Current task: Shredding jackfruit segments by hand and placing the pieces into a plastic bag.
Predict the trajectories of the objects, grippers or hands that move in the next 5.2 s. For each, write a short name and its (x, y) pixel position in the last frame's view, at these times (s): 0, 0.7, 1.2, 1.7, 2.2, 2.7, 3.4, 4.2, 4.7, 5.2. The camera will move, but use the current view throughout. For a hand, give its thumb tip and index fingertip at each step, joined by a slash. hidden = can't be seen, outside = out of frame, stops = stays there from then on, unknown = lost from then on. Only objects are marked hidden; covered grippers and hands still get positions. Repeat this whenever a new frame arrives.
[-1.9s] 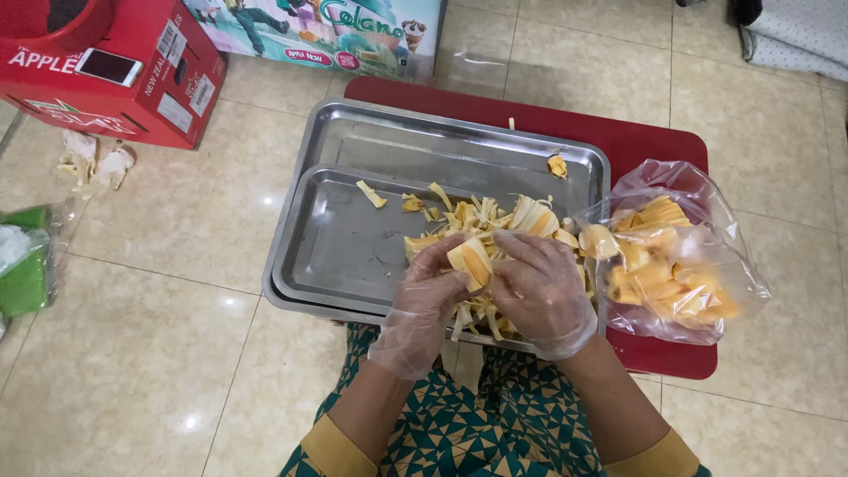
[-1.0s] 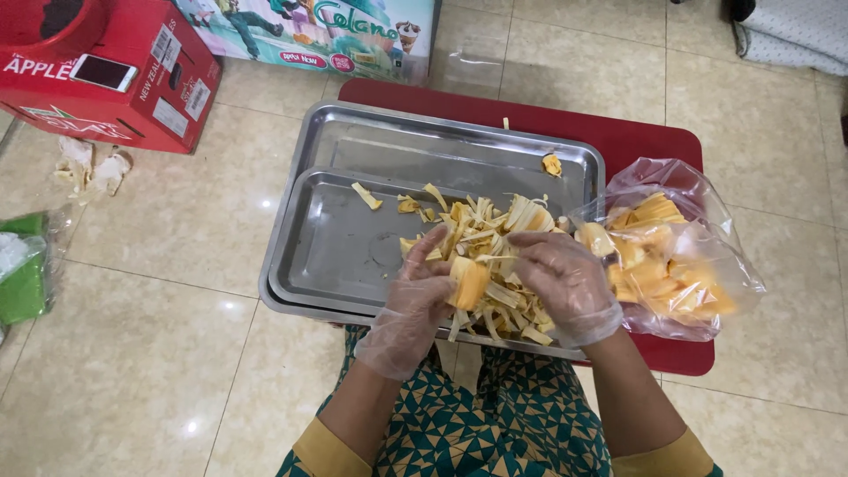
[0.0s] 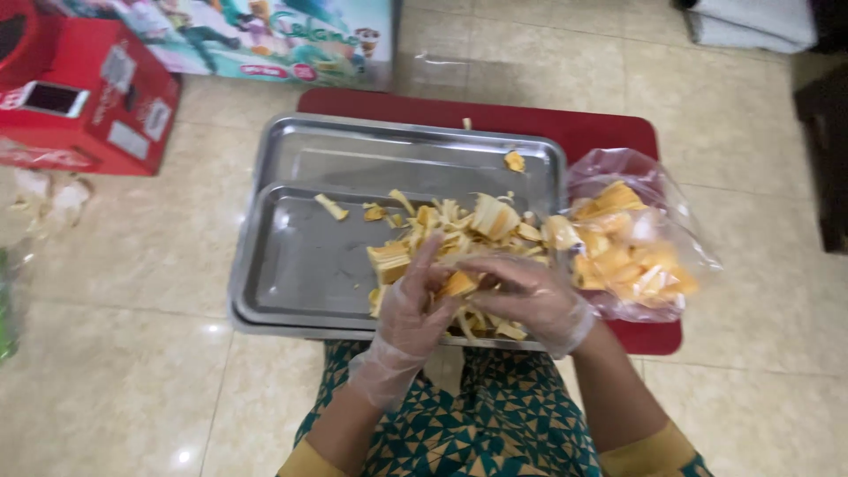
yellow jackfruit segment: (460, 284) (717, 178) (654, 241) (679, 261) (654, 244) hidden hidden hidden hidden hidden
jackfruit segment with pale fibers: (390, 260) (390, 260) (390, 260) (390, 260) (390, 260) (390, 260) (388, 254) (399, 259) (406, 265) (411, 275)
left hand: (452, 301)/(432, 239) (456, 294)/(426, 238) (466, 288)/(455, 243) (611, 315)/(603, 319) (602, 314)/(607, 299) (516, 334)/(521, 321) (387, 272)/(380, 244) (409, 274)/(396, 240) (420, 298)/(393, 232) (423, 315)/(393, 236)
right hand: (472, 301)/(459, 263) (719, 191)/(742, 171) (666, 249)/(669, 237) (681, 277)/(709, 263) (657, 276)/(637, 274) (674, 241)/(666, 233) (527, 288)/(517, 279) (425, 283)/(423, 234) (426, 285)/(438, 247) (448, 293)/(447, 242)

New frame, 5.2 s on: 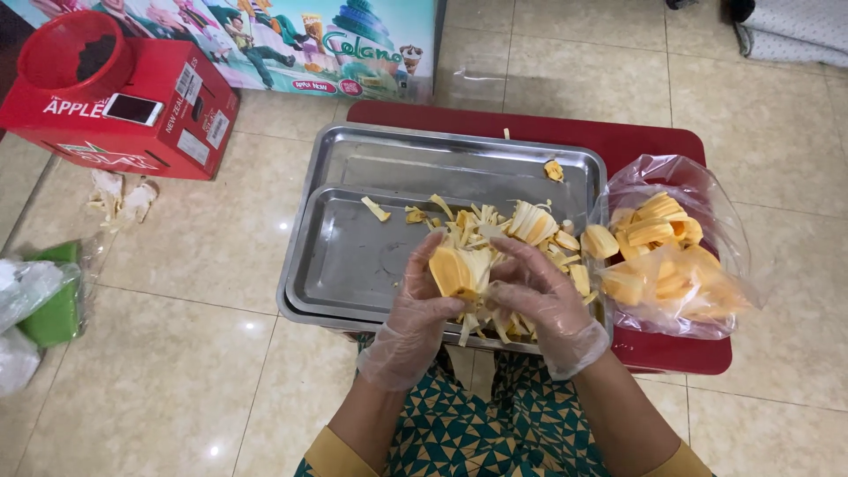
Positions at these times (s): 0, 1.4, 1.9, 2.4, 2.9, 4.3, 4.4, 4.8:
left hand: (468, 310)/(440, 234) (457, 309)/(441, 243) (467, 315)/(444, 246) (432, 288)/(451, 251) (428, 276)/(448, 243) (459, 277)/(445, 256) (460, 279)/(448, 258) (452, 272)/(452, 257)
right hand: (494, 290)/(492, 243) (502, 268)/(499, 250) (473, 306)/(468, 267) (506, 292)/(496, 272) (496, 272)/(489, 249) (476, 279)/(477, 276) stops

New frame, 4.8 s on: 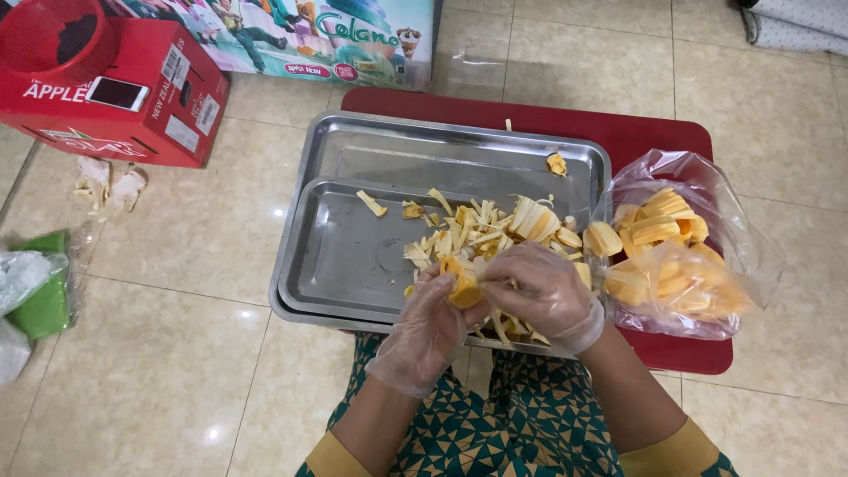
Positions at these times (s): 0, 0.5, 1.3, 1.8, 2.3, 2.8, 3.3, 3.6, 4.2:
left hand: (451, 273)/(451, 256) (452, 276)/(452, 264) (440, 268)/(463, 257) (436, 263)/(466, 258) (445, 272)/(468, 271) (446, 270)/(489, 265) (449, 272)/(471, 274) (451, 271)/(476, 276) (453, 269)/(483, 260)
right hand: (482, 281)/(479, 276) (484, 287)/(483, 282) (512, 259)/(516, 256) (537, 259)/(526, 228) (496, 285)/(493, 276) (498, 292)/(511, 210) (486, 287)/(482, 270) (487, 286)/(485, 278) (501, 278)/(512, 203)

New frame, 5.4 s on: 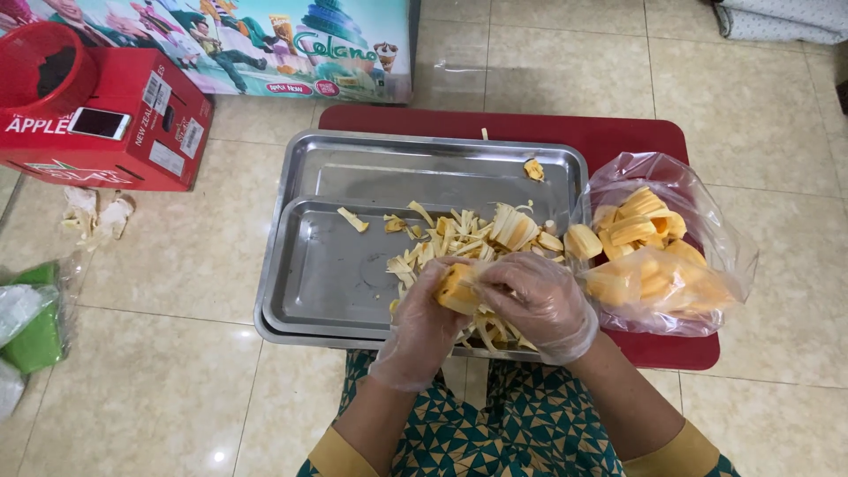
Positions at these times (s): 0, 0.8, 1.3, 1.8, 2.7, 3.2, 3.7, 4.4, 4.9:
jackfruit segment with pale fibers: (460, 288) (471, 294) (477, 290) (470, 290) (468, 282) (473, 292) (475, 293) (453, 291) (463, 286)
left hand: (441, 264)/(467, 258) (458, 282)/(473, 272) (463, 283)/(473, 265) (458, 285)/(463, 262) (476, 306)/(457, 274) (477, 313)/(465, 276) (476, 310)/(464, 277) (422, 274)/(449, 266) (455, 298)/(454, 250)
right hand: (476, 284)/(479, 278) (489, 291)/(489, 285) (492, 285)/(494, 277) (490, 291)/(490, 279) (491, 298)/(492, 288) (492, 302)/(490, 290) (501, 294)/(504, 291) (488, 278)/(486, 273) (480, 284)/(485, 270)

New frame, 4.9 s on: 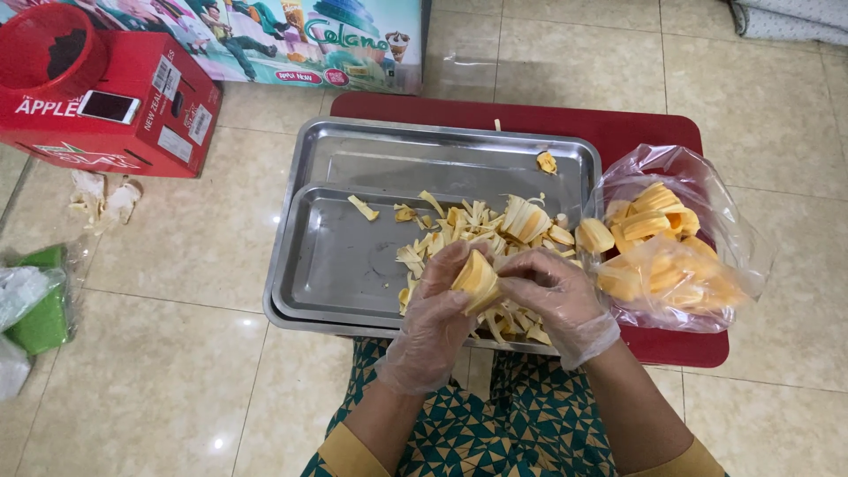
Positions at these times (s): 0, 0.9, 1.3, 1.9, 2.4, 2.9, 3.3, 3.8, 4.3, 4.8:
jackfruit segment with pale fibers: (477, 282) (487, 281) (486, 285) (483, 270) (487, 264) (492, 270) (466, 282) (462, 280) (469, 292) (471, 299)
left hand: (469, 294)/(468, 245) (500, 315)/(474, 255) (496, 303)/(476, 255) (481, 275)/(467, 251) (495, 277)/(474, 252) (499, 278)/(482, 257) (452, 278)/(467, 250) (447, 275)/(450, 248) (457, 278)/(455, 255) (458, 281)/(476, 262)
right hand: (494, 280)/(499, 266) (496, 297)/(500, 252) (500, 295)/(497, 244) (509, 274)/(501, 234) (508, 276)/(500, 247) (513, 283)/(506, 257) (524, 280)/(513, 247) (489, 283)/(492, 275) (484, 304)/(485, 299) (530, 270)/(548, 273)

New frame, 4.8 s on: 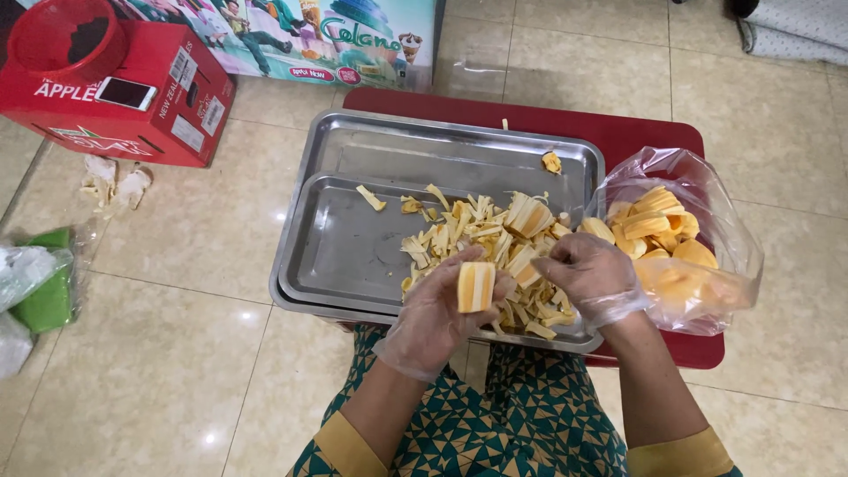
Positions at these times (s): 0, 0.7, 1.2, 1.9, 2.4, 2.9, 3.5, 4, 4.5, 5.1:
jackfruit segment with pale fibers: (476, 286) (473, 275) (475, 279) (481, 301) (481, 283) (489, 283) (481, 278) (452, 277) (458, 277) (463, 281)
left hand: (464, 267)/(482, 251) (454, 264)/(456, 248) (458, 266)/(459, 253) (468, 285)/(484, 267) (475, 283)/(477, 250) (499, 298)/(476, 231) (486, 289)/(467, 227) (438, 265)/(440, 228) (442, 268)/(440, 225) (446, 272)/(444, 225)
right hand: (534, 262)/(552, 267) (484, 290)/(491, 283) (493, 287)/(496, 284) (533, 259)/(538, 258) (502, 270)/(502, 261) (505, 282)/(502, 280) (505, 280)/(501, 268) (536, 254)/(542, 247) (478, 285)/(480, 275) (484, 287)/(481, 284)

